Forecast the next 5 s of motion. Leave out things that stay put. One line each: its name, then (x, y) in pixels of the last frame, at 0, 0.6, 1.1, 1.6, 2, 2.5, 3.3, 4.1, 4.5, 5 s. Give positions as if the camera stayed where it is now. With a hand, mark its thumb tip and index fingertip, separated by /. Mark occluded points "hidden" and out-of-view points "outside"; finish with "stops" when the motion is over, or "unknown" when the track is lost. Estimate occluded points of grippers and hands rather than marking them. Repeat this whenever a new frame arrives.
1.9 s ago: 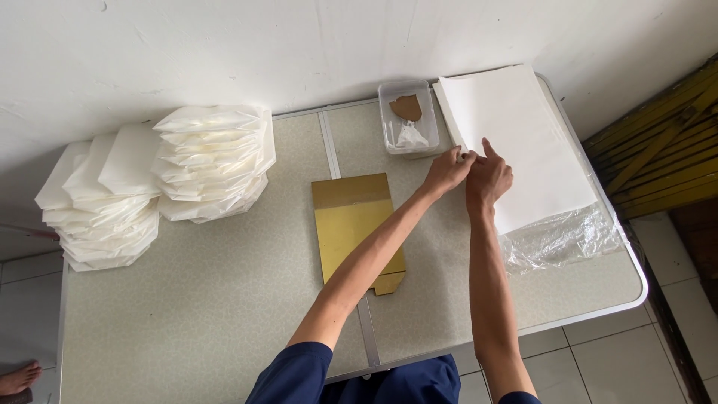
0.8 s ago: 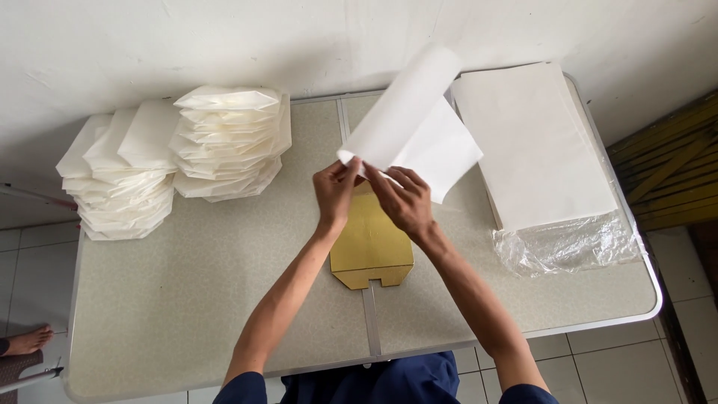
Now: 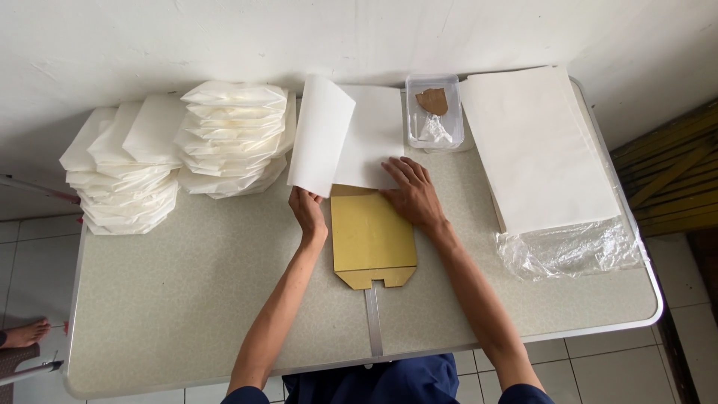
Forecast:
white paper sheet: (350, 137) (352, 131) (359, 127) (353, 127) (354, 138) (370, 145) (368, 178) (356, 231) (374, 227) (374, 227)
gold cardboard template: (372, 232) (372, 232) (372, 232) (372, 234) (412, 230) (429, 213) (430, 203) (402, 206) (399, 199) (369, 179)
left hand: (302, 182)/(304, 171) (319, 184)/(308, 169) (321, 188)/(311, 165) (321, 187)/(285, 169) (291, 173)/(311, 172) (351, 182)/(382, 221) (366, 204)/(364, 197) (362, 232)/(375, 211) (364, 206)/(367, 188) (347, 186)/(330, 173)
right hand: (380, 188)/(383, 164) (397, 188)/(406, 157) (392, 189)/(421, 156) (392, 195)/(435, 160) (430, 192)/(464, 143) (460, 176)/(491, 146) (465, 169)/(492, 142) (424, 187)/(455, 142) (424, 178)/(462, 144) (405, 196)/(425, 151)

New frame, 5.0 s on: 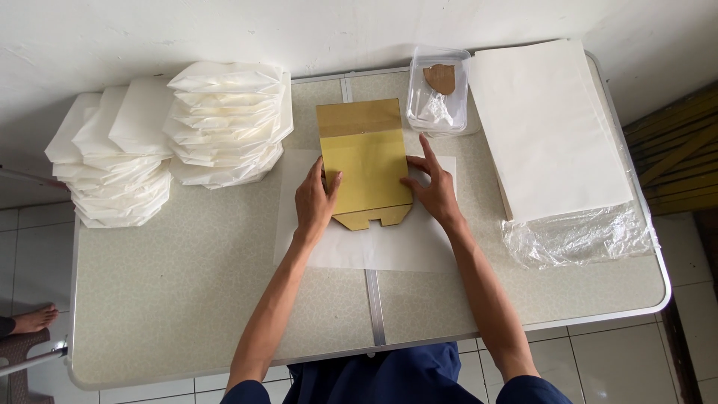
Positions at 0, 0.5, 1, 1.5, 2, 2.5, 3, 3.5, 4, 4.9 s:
gold cardboard template: (365, 164) (349, 158) (364, 170) stops
left hand: (341, 173)/(323, 158) (321, 166)/(305, 152) (358, 187)/(338, 153) (372, 206)/(360, 167) (372, 207)/(361, 167) (374, 206)/(361, 167) (374, 206)/(360, 167) (374, 207)/(360, 168) (375, 209)/(360, 169) (382, 214)/(360, 170)
right hand: (402, 182)/(423, 134) (400, 181)/(407, 145) (408, 172)/(415, 138) (408, 172)/(413, 141) (409, 172)/(413, 142) (397, 181)/(409, 141) (397, 180)/(409, 140) (398, 180)/(407, 140) (398, 180)/(405, 143) (396, 180)/(399, 145)

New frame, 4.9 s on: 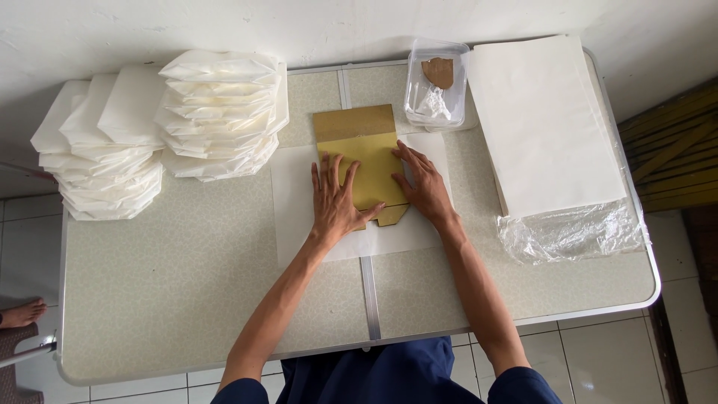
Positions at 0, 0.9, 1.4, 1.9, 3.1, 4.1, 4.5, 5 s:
white paper sheet: (363, 232) (363, 232) (363, 232) (365, 229) (373, 208) (371, 203) stops
left hand: (380, 208)/(358, 163) (386, 206)/(357, 162) (386, 206)/(357, 162) (383, 209)/(358, 165) (376, 197)/(362, 160) (382, 216)/(367, 161) (381, 215)/(368, 166) (375, 200)/(375, 173)
right hand: (394, 174)/(398, 139) (416, 125)/(434, 101) (418, 123)/(433, 100) (439, 131)/(476, 101) (400, 182)/(409, 142) (392, 187)/(397, 153) (400, 187)/(395, 161) (397, 186)/(393, 158)

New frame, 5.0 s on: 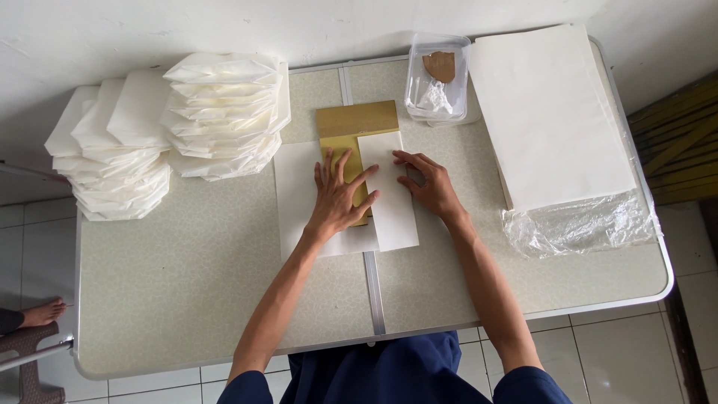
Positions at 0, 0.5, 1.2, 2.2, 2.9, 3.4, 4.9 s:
left hand: (378, 195)/(377, 169) (398, 175)/(391, 147) (393, 165)/(401, 154) (394, 172)/(393, 151) (393, 216)/(378, 162) (386, 212)/(387, 177) (381, 226)/(385, 173)
right hand: (399, 181)/(394, 153) (397, 179)/(406, 135) (408, 186)/(409, 139) (405, 206)/(408, 145) (400, 189)/(407, 143) (401, 189)/(403, 145) (392, 200)/(400, 146)

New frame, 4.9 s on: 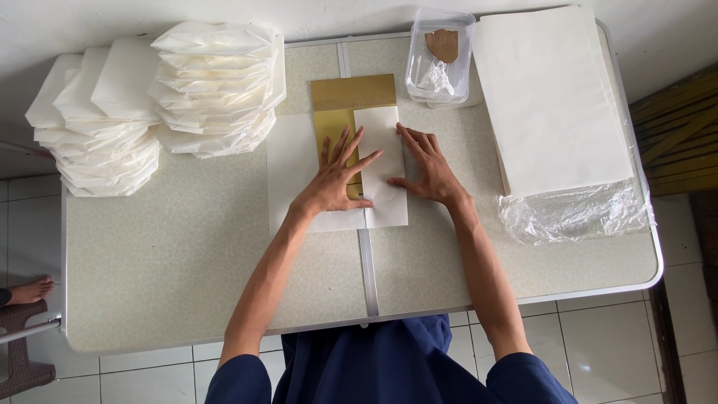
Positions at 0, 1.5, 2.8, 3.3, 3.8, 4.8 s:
left hand: (376, 208)/(382, 153) (385, 133)/(398, 116) (381, 160)/(370, 127) (398, 148)/(407, 127) (397, 149)/(410, 128) (399, 157)/(403, 105)
right hand: (387, 181)/(398, 125) (412, 135)/(414, 118) (407, 134)/(410, 104) (403, 135)/(414, 97) (404, 177)/(419, 109) (396, 191)/(404, 136)

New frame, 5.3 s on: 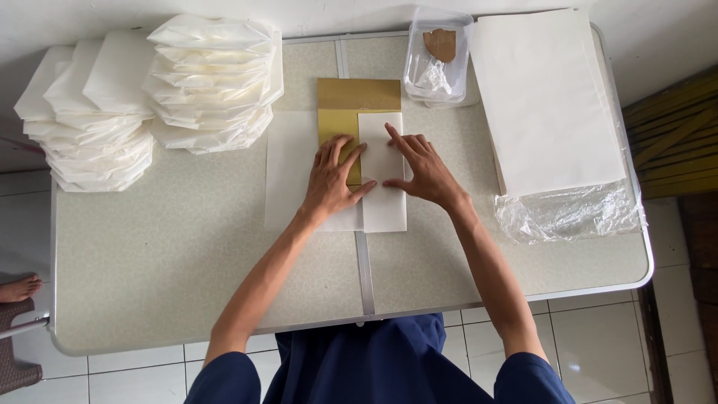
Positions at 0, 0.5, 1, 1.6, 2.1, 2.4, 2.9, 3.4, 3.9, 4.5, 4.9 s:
right hand: (385, 186)/(387, 127) (361, 134)/(357, 119) (361, 133)/(359, 117) (361, 134)/(357, 117) (369, 130)/(365, 110) (372, 129)/(364, 113) (409, 99)/(438, 67) (402, 104)/(423, 76) (371, 130)/(354, 120) stops

